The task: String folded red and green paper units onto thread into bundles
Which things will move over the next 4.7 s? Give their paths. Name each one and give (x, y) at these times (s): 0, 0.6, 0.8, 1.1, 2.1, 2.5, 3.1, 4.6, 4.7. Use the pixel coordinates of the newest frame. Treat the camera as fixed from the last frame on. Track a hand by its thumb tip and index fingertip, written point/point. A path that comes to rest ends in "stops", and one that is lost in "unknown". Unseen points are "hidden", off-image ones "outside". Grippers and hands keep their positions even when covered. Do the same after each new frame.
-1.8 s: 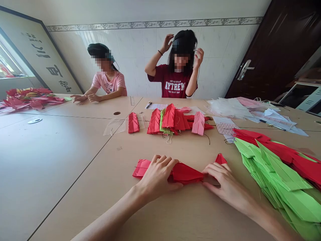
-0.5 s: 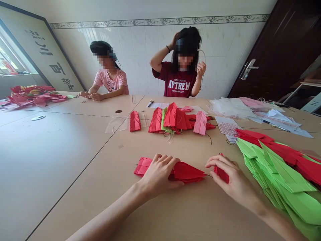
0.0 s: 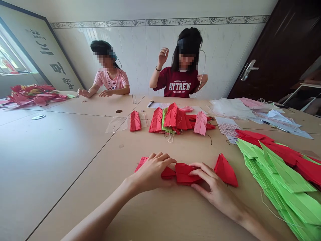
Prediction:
red folded paper unit: (188, 173) (190, 174) (190, 174) (191, 173) (190, 173) (191, 173) (188, 175) (182, 174) (181, 174)
left hand: (174, 183)/(178, 165) (168, 175)/(173, 172) (168, 174)/(169, 170) (169, 175)/(167, 168) (170, 177)/(168, 166) (170, 175)/(168, 167) (172, 178)/(170, 168) (159, 170)/(166, 165) (161, 175)/(168, 168)
right hand: (194, 182)/(188, 177) (195, 181)/(192, 179) (196, 180)/(193, 181) (197, 179)/(195, 180) (196, 179)/(193, 181) (197, 178)/(196, 181) (195, 181)/(191, 180) (196, 176)/(189, 171) (196, 177)/(189, 171)

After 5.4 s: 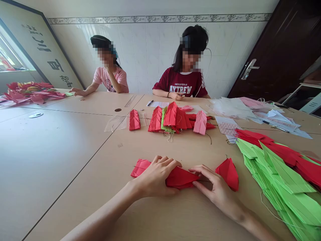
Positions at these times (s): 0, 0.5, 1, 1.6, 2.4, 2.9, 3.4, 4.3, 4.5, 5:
red folded paper bundle: (163, 174) (160, 172) (159, 169) (157, 171) (157, 172) (156, 175) stops
dark thread: (205, 181) (198, 180) (197, 178) (190, 178) (187, 182) (189, 186) stops
left hand: (179, 192)/(182, 172) (173, 189)/(179, 168) (163, 184)/(171, 166) (179, 183)/(179, 171) (176, 179)/(178, 173) (177, 188)/(180, 180) (177, 187)/(177, 182) (175, 186)/(175, 183) stops
right hand: (194, 180)/(188, 171) (199, 181)/(203, 189) (205, 180)/(211, 189) (191, 181)/(189, 180) (188, 186)/(185, 187) (190, 186)/(194, 195) (193, 185)/(197, 195) (195, 185)/(203, 196) (194, 186)/(202, 196) (194, 186)/(200, 197)

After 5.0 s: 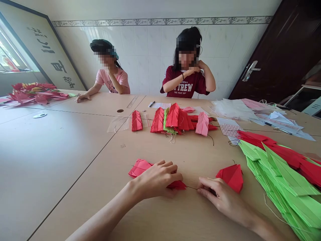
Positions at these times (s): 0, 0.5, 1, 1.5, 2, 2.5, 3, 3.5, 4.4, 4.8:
red folded paper bundle: (157, 177) (148, 171) (142, 167) (153, 169) (156, 169) (155, 168) (155, 169) (152, 168) (142, 166) (144, 166)
red folded paper unit: (231, 177) (231, 177) (223, 174) (203, 177) (198, 175) (193, 172) (192, 174) (186, 174) (189, 179) (192, 180)
dark thread: (193, 188) (197, 180) (197, 180) (205, 175) (213, 170) (219, 172) (219, 176) (231, 179) stops
left hand: (178, 186)/(176, 184) (170, 182)/(170, 180) (168, 178)/(174, 169) (189, 189)/(189, 169) (183, 185)/(186, 165) (180, 181)/(181, 163) (178, 184)/(182, 162) (168, 180)/(174, 161) (162, 174)/(164, 169) (162, 176)/(162, 169)
right hand: (197, 187)/(203, 198) (245, 187)/(220, 163) (225, 180)/(216, 168) (199, 186)/(192, 166) (218, 170)/(217, 177) (241, 157)/(247, 164) (229, 165)/(235, 173) (213, 169)/(211, 166) (193, 185)/(186, 172) (196, 184)/(190, 173)

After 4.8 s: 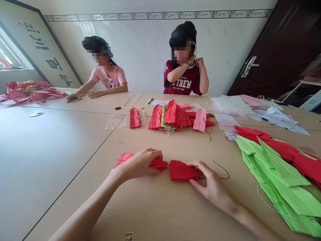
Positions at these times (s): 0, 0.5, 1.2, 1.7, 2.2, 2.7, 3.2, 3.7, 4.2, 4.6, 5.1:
red folded paper bundle: (141, 162) (143, 163) (145, 163) (146, 164) (146, 165) (147, 165) (146, 165) (147, 167) stops
red folded paper unit: (184, 171) (184, 172) (187, 171) (190, 167) (190, 168) (191, 165) (189, 172) (186, 174) stops
left hand: (159, 171)/(160, 165) (162, 167)/(165, 165) (158, 159)/(170, 159) (159, 164)/(171, 158) (157, 163)/(159, 161) (157, 163)/(159, 161) (158, 162)/(159, 160) (162, 164)/(164, 164) (163, 179)/(167, 166) (160, 177)/(165, 164) (163, 178)/(167, 164)
right hand: (192, 178)/(187, 167) (188, 181)/(183, 164) (193, 173)/(190, 167) (196, 170)/(194, 164) (196, 171)/(193, 165) (197, 168)/(196, 164) (193, 174)/(192, 170) (190, 177)/(188, 171) (190, 175)/(187, 169) stops

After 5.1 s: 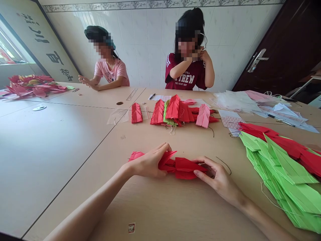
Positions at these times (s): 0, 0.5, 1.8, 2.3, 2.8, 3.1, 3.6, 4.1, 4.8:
red folded paper bundle: (152, 161) (153, 162) (163, 167) (163, 168) (163, 168) (165, 169) (164, 168) (164, 168) (157, 166)
red folded paper unit: (189, 169) (188, 169) (186, 170) (183, 172) (184, 172) hidden hidden hidden hidden
dark thread: (228, 167) (228, 167) (228, 167) (228, 167) (228, 167) (228, 167) (204, 178) (203, 175) (197, 176)
left hand: (165, 173)/(170, 159) (167, 173)/(172, 159) (175, 179)/(174, 162) (167, 176)/(174, 159) (175, 184)/(175, 163) (178, 184)/(186, 164) (179, 183)/(184, 165) (183, 187)/(185, 162) (180, 181)/(179, 170)
right hand: (194, 169)/(190, 163) (194, 169)/(190, 162) (192, 175)/(186, 163) (193, 178)/(189, 169) (190, 179)/(185, 164) (195, 176)/(190, 160) (202, 180)/(197, 171) (198, 177)/(203, 181) (199, 179)/(202, 186)

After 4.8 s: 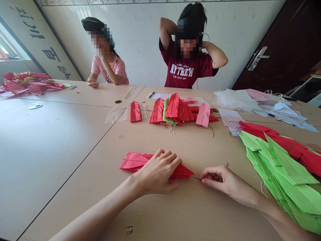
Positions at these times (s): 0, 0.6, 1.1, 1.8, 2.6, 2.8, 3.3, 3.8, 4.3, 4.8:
red folded paper bundle: (156, 166) (151, 163) (151, 164) (151, 164) (152, 164) (153, 165) (157, 165) (158, 166) (160, 166) (165, 195)
dark thread: (198, 178) (198, 174) (198, 177) (200, 175) (202, 176) (204, 176) (203, 173) (227, 168) (230, 168) (216, 176)
left hand: (179, 181)/(178, 170) (173, 176)/(175, 170) (181, 174)/(176, 167) (180, 177)/(173, 171) (180, 176)/(178, 171) (180, 176)/(178, 171) (185, 176)/(185, 171) (185, 175)/(183, 174) (186, 178)/(184, 164) (185, 179)/(184, 179)
right hand: (199, 179)/(202, 186) (205, 178)/(207, 183) (205, 180)/(211, 188) (209, 179)/(215, 187) (214, 179)/(222, 187) (217, 180)/(224, 188) (206, 172)/(198, 161) (195, 178)/(201, 192) (194, 176)/(189, 177) (211, 164)/(202, 163)

